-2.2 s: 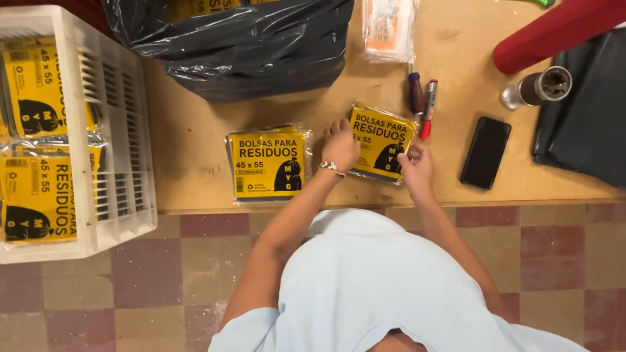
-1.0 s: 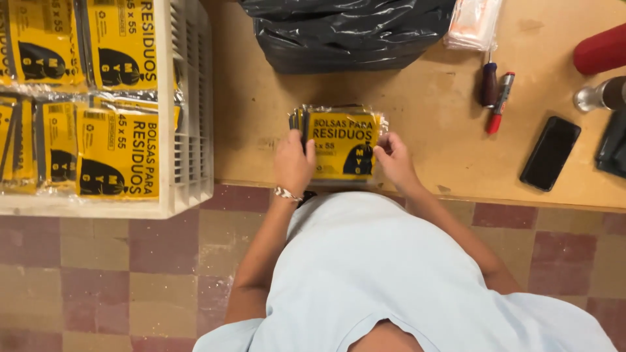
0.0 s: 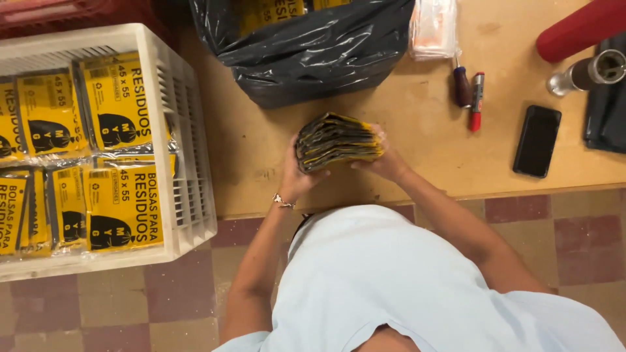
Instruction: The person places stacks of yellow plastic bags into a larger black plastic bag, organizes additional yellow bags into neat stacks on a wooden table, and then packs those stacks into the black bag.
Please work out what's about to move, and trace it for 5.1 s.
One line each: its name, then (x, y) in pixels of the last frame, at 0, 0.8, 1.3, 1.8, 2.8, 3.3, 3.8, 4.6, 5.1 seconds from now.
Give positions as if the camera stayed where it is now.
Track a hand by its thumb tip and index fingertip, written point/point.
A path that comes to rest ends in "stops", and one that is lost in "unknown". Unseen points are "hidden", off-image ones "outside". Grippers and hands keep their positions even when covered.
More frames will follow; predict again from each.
stack of yellow bag packs: (337, 143) (356, 140) outside outside (435, 47) (443, 69) (451, 77) (445, 75) (444, 73)
large black plastic bag: (303, 47) (303, 47) (303, 47) (278, 31) (288, 43) (291, 40) (288, 40) (290, 37) (291, 34)
left hand: (330, 172)/(302, 131) (332, 151)/(317, 145) outside (310, 116)/(310, 113) (287, 57)/(308, 52) (284, 46)/(292, 55) (281, 48)/(293, 55) stops
right hand: (352, 163)/(361, 124) (466, 142)/(398, 101) outside outside (472, 53)/(449, 34) (479, 77)/(457, 57) (486, 87)/(465, 65) (478, 92)/(457, 68) (474, 92)/(453, 71)

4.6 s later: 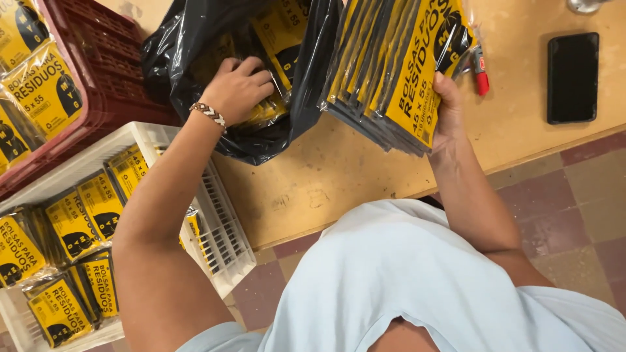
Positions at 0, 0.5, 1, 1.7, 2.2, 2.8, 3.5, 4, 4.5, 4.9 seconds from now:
stack of yellow bag packs: (396, 70) (394, 69) (390, 69) (382, 65) (379, 60) (379, 50) (388, 49) (377, 50) (385, 49) (380, 49)
large black plastic bag: (249, 78) (249, 75) (246, 74) (250, 55) (245, 49) (253, 48) stops
left hand: (250, 92)/(267, 91) (249, 92)/(265, 91) (248, 91)/(263, 91) (259, 93)/(265, 91) (262, 92)/(266, 91) (263, 98)/(268, 89) (258, 94)/(260, 89) (266, 87)/(273, 83) (261, 93)/(266, 85) (269, 92)/(275, 84)
right hand: (431, 80)/(404, 61) (428, 82)/(401, 65) (424, 82)/(397, 60) (417, 68)/(389, 65) (411, 52)/(386, 49) (414, 46)/(390, 42) (418, 45)/(394, 39) (411, 46)/(388, 38) (419, 45)/(397, 36) (412, 46)/(391, 39)

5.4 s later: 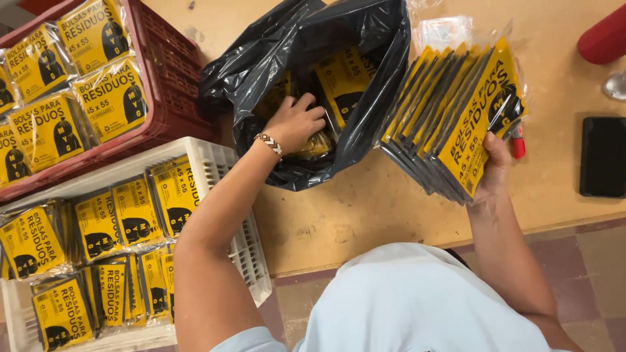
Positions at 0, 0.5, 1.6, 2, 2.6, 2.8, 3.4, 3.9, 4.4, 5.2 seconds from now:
stack of yellow bag packs: (453, 119) (455, 116) (307, 114) (305, 111) (300, 110) (294, 104) (280, 105) (280, 115) stops
large black plastic bag: (315, 90) (314, 94) (308, 101) (307, 100) (314, 94) (309, 94) (313, 98) (297, 106) stops
loose pile of yellow bag packs: hidden hidden (187, 303) (187, 303) (187, 303) (187, 303) (187, 303) (183, 303) (180, 303) (158, 290)
left hand: (309, 136)/(314, 128) (308, 139)/(308, 133) (221, 116)/(236, 126) (201, 98)/(223, 99) (238, 92)/(194, 94) (255, 146)/(256, 156) (233, 120)/(244, 142) (186, 311)/(202, 328) (179, 281)/(172, 283) (155, 290)/(148, 269)
right hand: (486, 123)/(463, 113) (488, 117)/(467, 107) (329, 106)/(320, 109) (317, 99)/(315, 101) (309, 94)/(307, 95) (297, 94)/(302, 93) (286, 109)/(291, 100) (286, 78)/(293, 34) (197, 285)/(176, 264) (165, 198)/(167, 172)

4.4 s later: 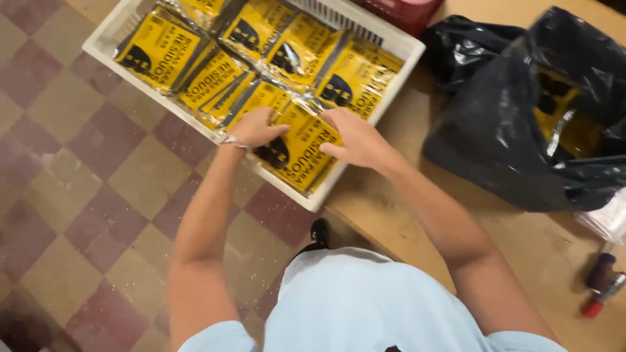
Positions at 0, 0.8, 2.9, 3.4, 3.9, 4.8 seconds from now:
loose pile of yellow bag packs: (291, 145) (279, 115) (467, 189) (570, 305) (594, 313) (582, 289)
stack of yellow bag packs: hidden hidden hidden hidden (553, 330) (461, 248)
left hand: (291, 129)/(274, 125) (268, 115)/(278, 95) (375, 186)/(362, 165) (522, 312)/(512, 325) (552, 308)/(519, 278) (448, 229)/(425, 217)
right hand: (322, 148)/(322, 116) (353, 64)/(372, 49) (468, 174)/(454, 146) (551, 267)/(550, 239) (543, 322)/(567, 318) (502, 269)/(506, 269)

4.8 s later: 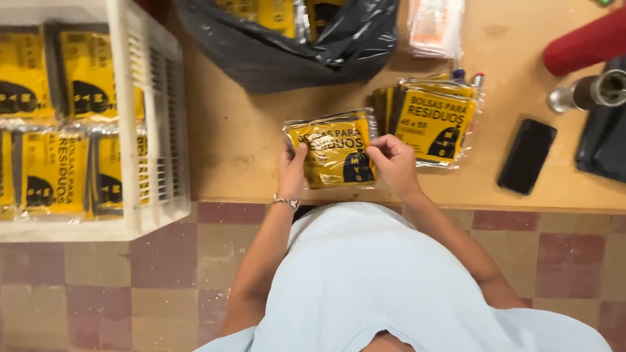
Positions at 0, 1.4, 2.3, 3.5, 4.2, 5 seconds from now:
stack of yellow bag packs: (331, 150) (312, 148) (316, 153) (315, 146) stops
left hand: (308, 142)/(293, 139) (419, 127)/(404, 114) (285, 140)/(274, 137) (347, 138)/(341, 137) (389, 144)/(379, 124) (345, 137)/(328, 126)
right hand: (365, 148)/(367, 145) (442, 144)/(458, 118) (346, 129)/(350, 129) (396, 133)/(403, 119) (415, 143)/(418, 121) (379, 126)/(387, 120)

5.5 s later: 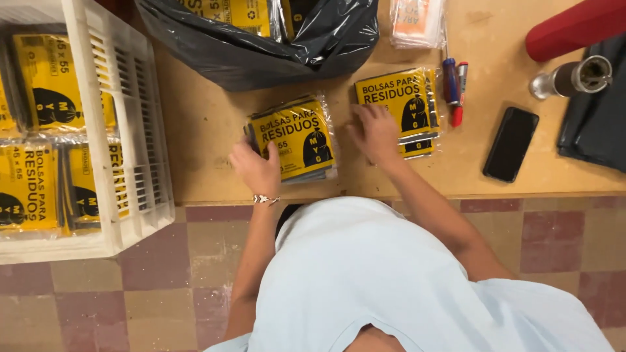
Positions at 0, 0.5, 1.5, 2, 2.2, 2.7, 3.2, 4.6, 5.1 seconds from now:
large black plastic bag: (262, 41) (262, 41) (262, 41) (262, 41) (262, 41) (262, 41) (262, 41) outside outside
loose pile of yellow bag packs: (399, 110) (407, 114) (396, 129) stops
stack of yellow bag packs: (291, 141) (289, 141) (292, 141) (288, 150) (289, 141) (295, 144) (300, 144) outside outside
left hand: (271, 145)/(247, 138) (386, 121)/(366, 110) (271, 150)/(262, 154) (284, 153)/(260, 137) (276, 157)/(254, 132) (275, 168)/(261, 112) (295, 178)/(282, 157) (339, 49)/(332, 44) (353, 64)/(333, 64)
right hand: (349, 127)/(351, 108) (392, 140)/(402, 117) (325, 135)/(328, 134) (290, 151)/(308, 138) (302, 157)/(312, 131) (304, 169)/(309, 142) (321, 175)/(331, 127) outside outside

